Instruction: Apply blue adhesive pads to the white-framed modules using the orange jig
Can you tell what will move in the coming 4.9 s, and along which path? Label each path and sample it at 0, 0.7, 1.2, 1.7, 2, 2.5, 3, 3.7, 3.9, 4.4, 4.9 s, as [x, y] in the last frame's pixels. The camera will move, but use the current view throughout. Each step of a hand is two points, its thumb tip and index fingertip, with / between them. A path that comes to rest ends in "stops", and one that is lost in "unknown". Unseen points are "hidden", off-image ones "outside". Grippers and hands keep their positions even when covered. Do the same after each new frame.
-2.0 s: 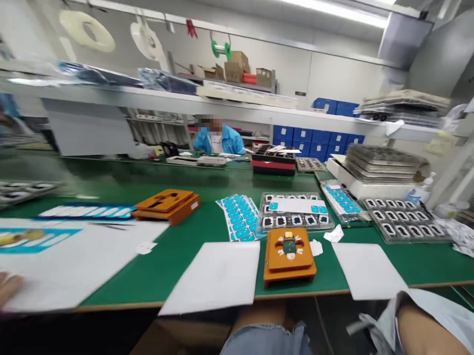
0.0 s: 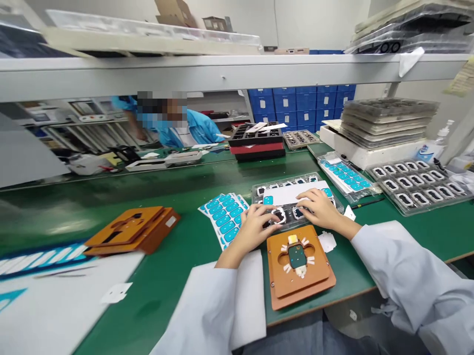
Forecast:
white-framed module: [279, 215] [276, 215] [288, 209] [298, 236] [302, 238] [298, 254] [298, 257] [298, 256] [298, 250] [301, 236] [303, 235]
blue adhesive pad: [297, 256] [297, 256] [297, 256] [297, 256] [297, 256] [297, 256] [297, 256] [297, 256] [298, 250] [302, 234] [301, 236]
left hand: [280, 224]/[278, 224] [272, 218]/[273, 217] [285, 226]/[289, 215] [283, 247]/[286, 234] [286, 247]/[288, 231] [294, 265]/[292, 236] [297, 267]/[292, 243] [299, 265]/[293, 245] [302, 262]/[301, 235] [296, 249]/[299, 223] [291, 243]/[296, 240]
right hand: [301, 208]/[297, 208] [294, 209]/[292, 211] [288, 221]/[291, 217] [301, 256]/[294, 230] [308, 252]/[303, 229] [303, 263]/[301, 249] [303, 267]/[302, 254] [303, 269]/[301, 252] [301, 269]/[298, 241] [311, 239]/[299, 221] [308, 241]/[298, 224]

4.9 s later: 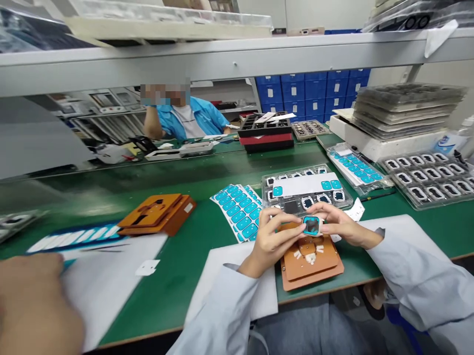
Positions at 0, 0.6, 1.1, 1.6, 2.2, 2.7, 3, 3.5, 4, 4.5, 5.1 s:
white backing sheet strip: [306, 184] [306, 184] [303, 185] [307, 182] [305, 184] [311, 185] [303, 193] [291, 187] [298, 188] [315, 175] [316, 178]
white-framed module: [311, 226] [311, 201] [291, 208] stops
blue adhesive pad: [311, 226] [309, 202] hidden hidden hidden hidden hidden hidden hidden hidden hidden
blue adhesive pad: [278, 191] [278, 191] [278, 191] [279, 194] [274, 208] hidden hidden hidden [259, 211] [275, 215] [306, 246]
blue adhesive pad: [335, 184] [335, 184] hidden hidden hidden hidden hidden hidden [327, 187] [345, 177] [344, 178]
left hand: [301, 232]/[306, 229] [262, 208]/[257, 205] [257, 207]/[257, 206] [263, 202]/[263, 196] [276, 211]/[270, 194] [286, 219]/[278, 193] [285, 216]/[277, 191] [269, 208]/[272, 188] [271, 211]/[265, 202] [267, 208]/[283, 209] [300, 249]/[311, 244]
right hand: [319, 230]/[307, 215] [311, 208]/[309, 195] [313, 187]/[310, 182] [328, 178]/[333, 174] [327, 180]/[334, 174] [326, 188]/[333, 180] [320, 195]/[326, 184] [317, 190]/[325, 180] [320, 184]/[327, 179] [338, 176]/[345, 171] [338, 178]/[343, 172]

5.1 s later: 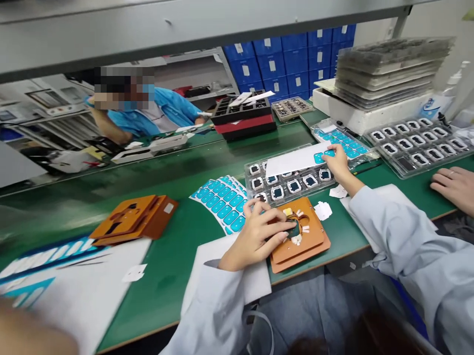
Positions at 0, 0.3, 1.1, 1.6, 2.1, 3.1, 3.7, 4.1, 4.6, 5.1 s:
white-framed module: [260, 198] [260, 198] [260, 197] [274, 198] [278, 201] [286, 208] [292, 225] [292, 226] [291, 217] [255, 196]
blue adhesive pad: [292, 228] [293, 229] [293, 227] [293, 227] [293, 227] [293, 227] [293, 227] [293, 227] [289, 218] hidden
left hand: [284, 232]/[297, 225] [286, 235]/[300, 221] [267, 204]/[265, 206] [276, 216]/[276, 209] [282, 216]/[273, 186] [289, 218]/[280, 204] [294, 236]/[284, 221] [293, 236]/[282, 222] [298, 239]/[293, 202] [263, 201]/[260, 197]
right hand: [323, 156]/[328, 148] [323, 156]/[327, 148] [310, 165]/[308, 162] [285, 201]/[281, 198] [287, 210]/[276, 198] [289, 216]/[288, 210] [298, 232]/[296, 224] [297, 233]/[298, 225] [295, 234]/[296, 209] [291, 199]/[285, 190]

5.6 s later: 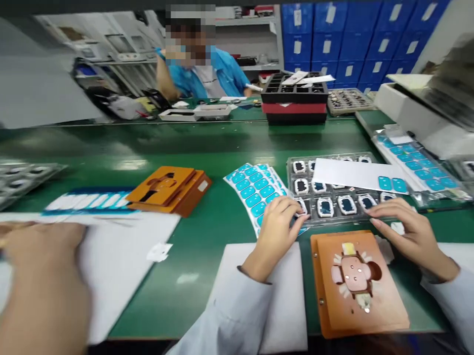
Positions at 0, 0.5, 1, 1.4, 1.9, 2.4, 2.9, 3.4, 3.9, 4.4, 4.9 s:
white backing sheet strip: [359, 176] [359, 176] [357, 178] [365, 180] [357, 184] [356, 179] [360, 171] [356, 172] [348, 175] [373, 167] [373, 167]
blue adhesive pad: [399, 185] [399, 185] [395, 188] [407, 189] [402, 191] [405, 188] [399, 185] [392, 192] [397, 188] [413, 198] [362, 278]
left hand: [302, 216]/[300, 217] [304, 217]/[305, 219] [304, 217]/[305, 220] [305, 218]/[306, 219] [305, 219]/[306, 220] [305, 219]/[304, 219] [300, 207]/[298, 199] [305, 193]/[299, 192] [302, 195]/[297, 191] [306, 191]/[297, 177] [309, 197]/[292, 170]
right hand: [368, 220]/[365, 218] [390, 185]/[395, 174] [382, 194]/[386, 183] [396, 189]/[398, 182] [390, 196]/[391, 178] [388, 194]/[388, 172] [383, 190]/[388, 175] [378, 193]/[383, 186] [384, 190]/[394, 191] [389, 198]/[391, 197] [375, 268]/[369, 275]

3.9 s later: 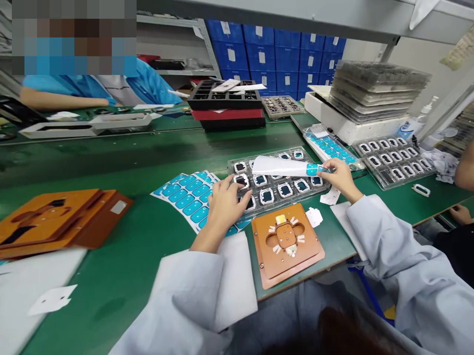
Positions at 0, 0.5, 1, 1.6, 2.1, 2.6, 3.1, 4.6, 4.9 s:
white backing sheet strip: [289, 167] [304, 157] stops
white-framed module: [241, 181] [237, 175] [229, 177] [241, 186] [265, 203] [284, 217] [283, 223] [289, 233] [285, 232]
blue adhesive pad: [323, 170] [323, 172] [285, 234] [285, 237] [284, 235] [286, 240] [286, 240] [287, 233] [285, 232]
left hand: [249, 191]/[245, 189] [248, 185]/[239, 175] [243, 186]/[220, 164] [253, 192]/[245, 173] [271, 212]/[265, 196] [285, 230]/[281, 210] [283, 235]/[280, 214] [291, 252]/[293, 214] [289, 244]/[288, 216]
right hand: [317, 174]/[324, 173] [310, 176]/[314, 176] [296, 225]/[291, 231] [295, 230]/[286, 239] [294, 224]/[283, 234] [289, 230]/[286, 214] [288, 240]/[285, 223] [293, 257]/[287, 218] [291, 248]/[282, 220]

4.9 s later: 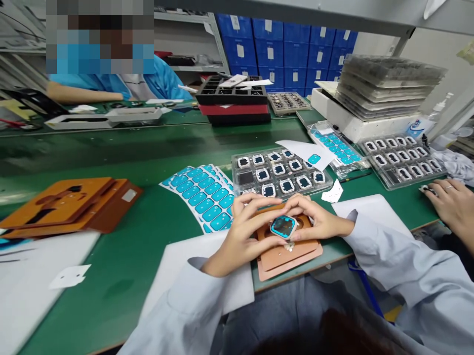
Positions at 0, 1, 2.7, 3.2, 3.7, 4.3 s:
white-framed module: [284, 227] [281, 229] [284, 228] [284, 226] [284, 227] [276, 232]
left hand: [287, 238]/[287, 211] [276, 229]/[280, 235] unknown
right hand: [289, 243]/[282, 214] [285, 243]/[275, 223] [288, 230]/[280, 229] [285, 231]/[279, 224] [288, 231]/[281, 224] [287, 240]/[272, 226]

